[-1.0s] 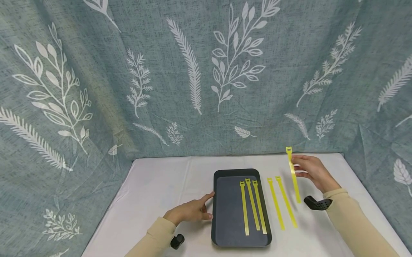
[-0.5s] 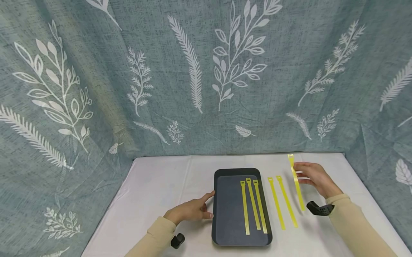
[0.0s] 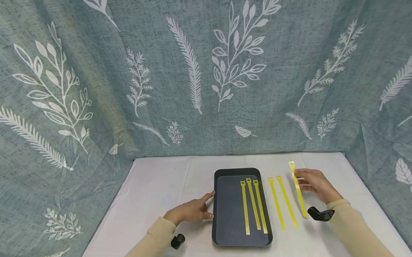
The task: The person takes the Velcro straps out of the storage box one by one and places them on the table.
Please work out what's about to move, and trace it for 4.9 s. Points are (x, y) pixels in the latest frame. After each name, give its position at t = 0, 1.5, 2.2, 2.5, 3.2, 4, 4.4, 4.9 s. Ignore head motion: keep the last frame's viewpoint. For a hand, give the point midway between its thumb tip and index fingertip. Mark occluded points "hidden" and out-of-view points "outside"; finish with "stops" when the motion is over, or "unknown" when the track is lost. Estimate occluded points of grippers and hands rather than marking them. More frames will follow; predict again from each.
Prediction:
right hand: (283, 170) (282, 179) (282, 178) (283, 178) (284, 176) (258, 158) (245, 166) (238, 178)

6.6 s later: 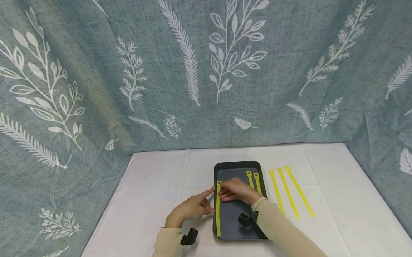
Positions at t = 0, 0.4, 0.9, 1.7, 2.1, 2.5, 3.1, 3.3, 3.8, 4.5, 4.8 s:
yellow Velcro strap: (218, 208) (217, 209) (217, 212) (218, 212) (217, 212) (222, 208) (233, 186) (239, 177) (257, 164) (286, 150) (301, 152)
right hand: (211, 185) (208, 188) (207, 192) (209, 192) (208, 193) (211, 186) (221, 164) (227, 156) (242, 143) (269, 129) (283, 131)

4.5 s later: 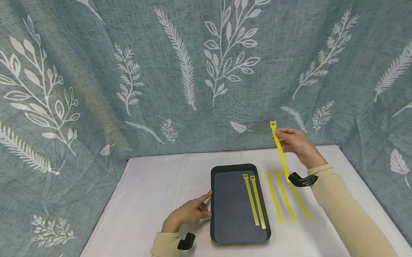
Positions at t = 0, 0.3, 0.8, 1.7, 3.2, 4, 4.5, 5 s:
yellow Velcro strap: (281, 152) (295, 154) (306, 168) (306, 187) stops
right hand: (264, 132) (277, 133) (287, 147) (288, 168) (286, 173) (289, 178) stops

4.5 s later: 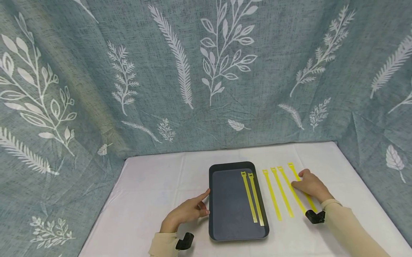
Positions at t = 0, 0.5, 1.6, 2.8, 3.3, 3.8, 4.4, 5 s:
yellow Velcro strap: (249, 197) (249, 197) (249, 197) (248, 196) (242, 196) (243, 194) (233, 186) (235, 168)
right hand: (286, 179) (285, 176) (249, 140) (230, 168) (228, 181) (227, 181) (218, 171) (222, 153)

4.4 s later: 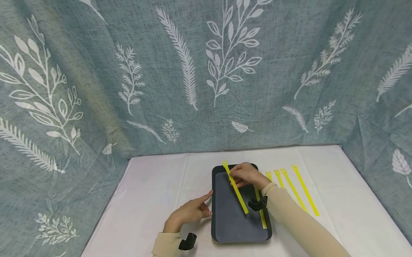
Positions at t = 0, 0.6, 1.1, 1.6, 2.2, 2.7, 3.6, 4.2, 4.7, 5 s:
yellow Velcro strap: (236, 188) (238, 169) (243, 155) (256, 142) (286, 139) (304, 145) (319, 176) (317, 186) (314, 189) (314, 188)
right hand: (221, 173) (225, 154) (231, 140) (245, 127) (270, 124) (287, 130) (302, 158) (301, 169) (297, 172) (298, 174)

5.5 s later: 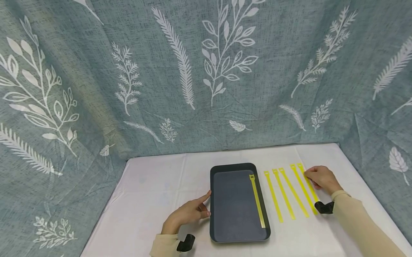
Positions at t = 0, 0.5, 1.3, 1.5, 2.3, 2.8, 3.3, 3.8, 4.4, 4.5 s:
yellow Velcro strap: (257, 201) (257, 201) (257, 201) (257, 201) (257, 201) (257, 201) (258, 203) (247, 198) stops
right hand: (294, 173) (294, 169) (267, 137) (256, 139) (230, 161) (225, 161) (225, 163) (223, 163) (230, 186) (230, 185)

